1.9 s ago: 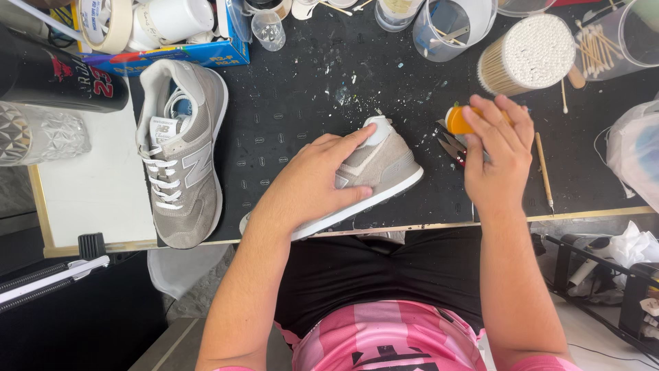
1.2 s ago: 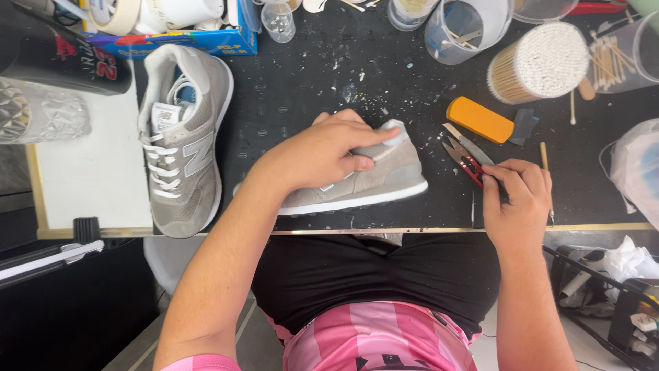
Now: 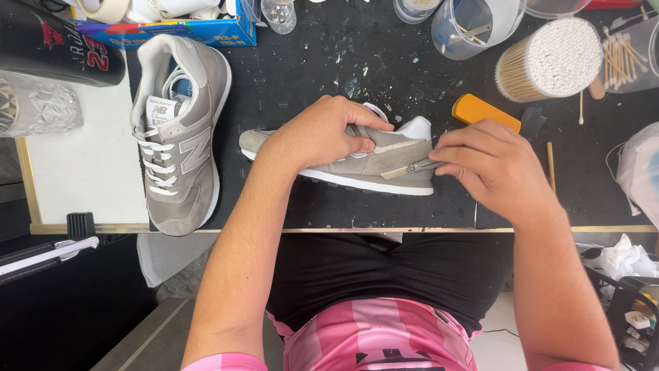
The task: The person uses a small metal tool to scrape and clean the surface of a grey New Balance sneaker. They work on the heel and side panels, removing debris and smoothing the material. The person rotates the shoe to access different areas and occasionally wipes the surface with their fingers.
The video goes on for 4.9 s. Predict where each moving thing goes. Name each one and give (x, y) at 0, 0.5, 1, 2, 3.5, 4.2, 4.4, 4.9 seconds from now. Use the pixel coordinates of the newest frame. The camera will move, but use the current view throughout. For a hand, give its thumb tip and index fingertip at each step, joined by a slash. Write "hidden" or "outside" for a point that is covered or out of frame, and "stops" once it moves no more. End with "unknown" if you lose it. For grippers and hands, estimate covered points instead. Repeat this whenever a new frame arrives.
grey New Balance sneaker: (345, 165) (346, 163) (347, 161) (347, 162) (352, 162) (348, 163) (344, 166) (334, 176)
grey and red utility knife: (427, 165) (418, 157) (415, 153) (417, 157) (461, 161) (472, 169) (477, 161) (489, 168)
red thread snips: (475, 162) (475, 162) (475, 162) (475, 162) (475, 162) (459, 173) (471, 176) (471, 176)
left hand: (375, 149)/(393, 126) (374, 150)/(395, 127) (375, 146)/(397, 127) (372, 138)/(398, 127) (382, 158)/(396, 127) (394, 147)/(389, 129) (384, 193)/(387, 141) (356, 209)/(370, 198)
right hand: (437, 173)/(437, 157) (433, 157)/(427, 144) (428, 152)/(426, 143) (425, 163)/(426, 147) (457, 166)/(464, 152) (473, 174)/(481, 168) (481, 176)/(484, 164) (408, 208)/(446, 130)

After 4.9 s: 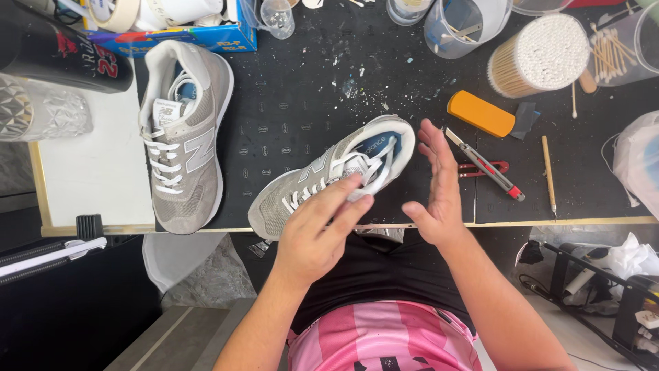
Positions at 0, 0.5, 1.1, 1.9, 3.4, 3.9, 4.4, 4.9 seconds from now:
grey New Balance sneaker: (332, 177) (349, 187) (369, 188) (345, 179) (322, 161) (323, 161) (325, 163) (334, 173)
left hand: (353, 208)/(366, 197) (315, 242)/(285, 195) (321, 237)/(292, 216) (287, 226)/(265, 195) (233, 188)/(241, 162) (234, 192)/(241, 164) (236, 194)/(243, 166) (232, 202)/(250, 173)
right hand: (404, 208)/(438, 131) (405, 170)/(424, 129) (423, 170)/(451, 142) (392, 201)/(439, 139) (378, 187)/(386, 171) (367, 201)/(350, 188) (374, 200)/(367, 183) (414, 181)/(429, 131)

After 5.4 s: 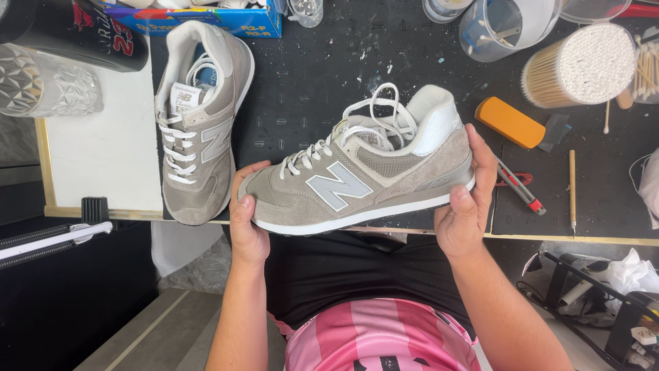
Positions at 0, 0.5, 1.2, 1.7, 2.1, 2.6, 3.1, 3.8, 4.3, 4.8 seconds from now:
grey New Balance sneaker: (360, 173) (359, 172) (358, 171) (354, 159) (351, 166) (361, 189) (349, 181) (349, 180) (350, 182) (346, 186)
grey New Balance sneaker: (202, 124) (202, 124) (202, 124) (202, 124) (202, 124) (218, 122) (244, 120) (304, 118) (305, 121) (304, 125)
left hand: (245, 196)/(265, 166) (244, 197)/(263, 165) (254, 199)/(264, 162) (269, 189)/(269, 162) (272, 193)/(263, 163) (238, 199)/(159, 176) (229, 218)/(223, 176) (264, 185)/(268, 172) (269, 189)/(269, 183) (268, 125)/(264, 92)
right hand: (460, 187)/(471, 130) (459, 196)/(469, 133) (436, 188)/(466, 133) (379, 190)/(450, 129) (393, 185)/(452, 139) (393, 178)/(448, 126) (389, 167)/(437, 118) (403, 160)/(439, 124) (402, 160)/(434, 127) (400, 162)/(430, 128)

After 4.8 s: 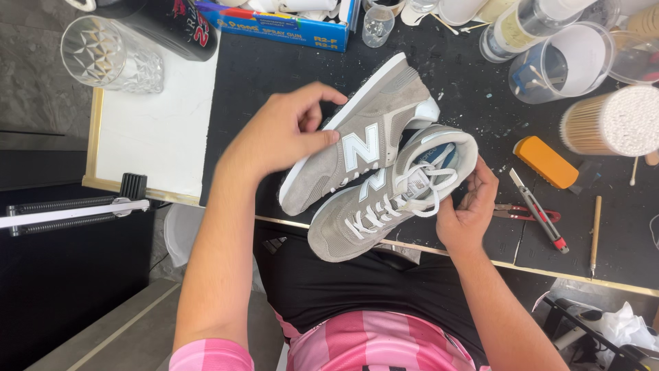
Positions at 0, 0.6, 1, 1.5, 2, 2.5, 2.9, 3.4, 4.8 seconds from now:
grey New Balance sneaker: (393, 198) (391, 196) (336, 165) (291, 147) stops
grey New Balance sneaker: (360, 136) (351, 128) (219, 151) (381, 234) (393, 198) (393, 177) (396, 175) (414, 185) (418, 181)
grey and red utility knife: (539, 210) (539, 210) (539, 210) (539, 210) (539, 210) (535, 205) (533, 209) (501, 192) (490, 195)
left hand: (337, 130)/(337, 101) (329, 185)/(311, 119) (177, 212)/(213, 177) (313, 240)/(348, 222) (350, 236)/(349, 182) (357, 216)/(352, 164) (419, 208)/(382, 132) (441, 218)/(431, 149) (448, 210)/(430, 146)
right hand: (439, 184)/(474, 157) (416, 221)/(487, 142) (343, 189)/(416, 125) (526, 199)/(443, 149) (492, 203)/(471, 161) (512, 207)/(524, 195) (524, 212)/(537, 202) (493, 193)/(492, 181) (472, 196)/(487, 188)

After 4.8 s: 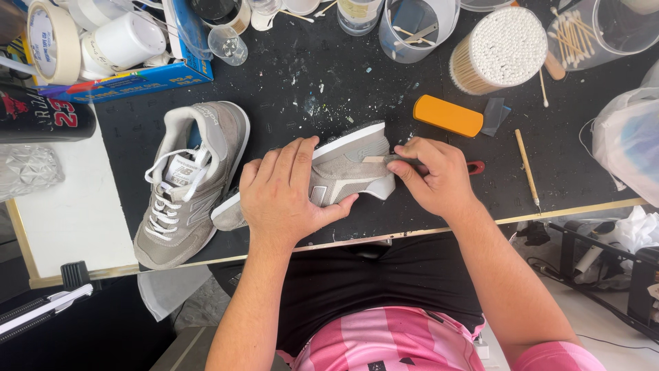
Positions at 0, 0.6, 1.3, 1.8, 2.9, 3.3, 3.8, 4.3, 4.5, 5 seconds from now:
grey New Balance sneaker: (319, 175) (315, 180) (303, 173) (313, 167) (314, 166) (315, 168) (315, 167) (316, 166) (314, 167) (313, 174)
grey and red utility knife: (402, 161) (415, 167) (393, 162) (414, 157) (376, 162) (375, 167) (370, 167) (371, 168) stops
left hand: (357, 193)/(311, 140) (360, 199)/(311, 146) (338, 190)/(283, 156) (344, 198)/(289, 138) (346, 199)/(292, 130) (348, 203)/(293, 126) (347, 205)/(292, 125) (344, 213)/(293, 125) (343, 215)/(292, 125) (308, 161)/(305, 129)
right hand: (389, 167)/(400, 153) (412, 171)/(406, 153) (389, 169)/(385, 149) (415, 176)/(412, 148) (371, 165)/(380, 161) (362, 168)/(374, 165) (358, 171)/(375, 170) stops

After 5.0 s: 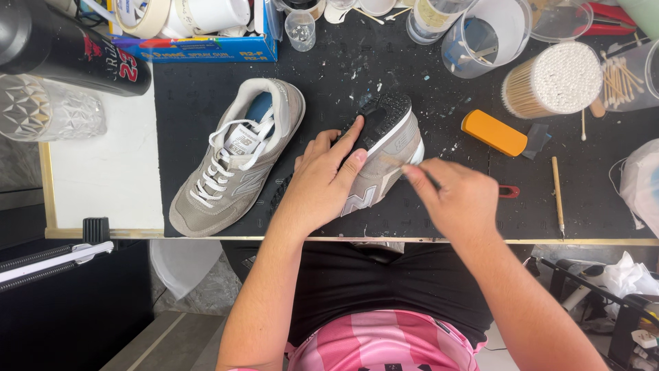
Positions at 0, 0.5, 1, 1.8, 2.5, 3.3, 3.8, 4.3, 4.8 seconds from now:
grey and red utility knife: (420, 173) (415, 180) (407, 183) (419, 173) (421, 171) (410, 184) (405, 184) (428, 169) (419, 159)
left hand: (363, 153)/(360, 123) (359, 149)/(360, 122) (359, 149)/(360, 120) (362, 150)/(360, 122) (365, 157)/(358, 124) (364, 154)/(359, 124) (364, 155)/(358, 124) (360, 141)/(353, 114) (355, 136)/(351, 114)
right hand: (404, 174)/(418, 177) (401, 176)/(416, 179) (396, 177)/(411, 179) (402, 173)/(420, 181) (408, 171)/(424, 177) (398, 181)/(412, 183) (397, 179)/(413, 184) (413, 165)/(423, 167) (404, 159)/(415, 160)

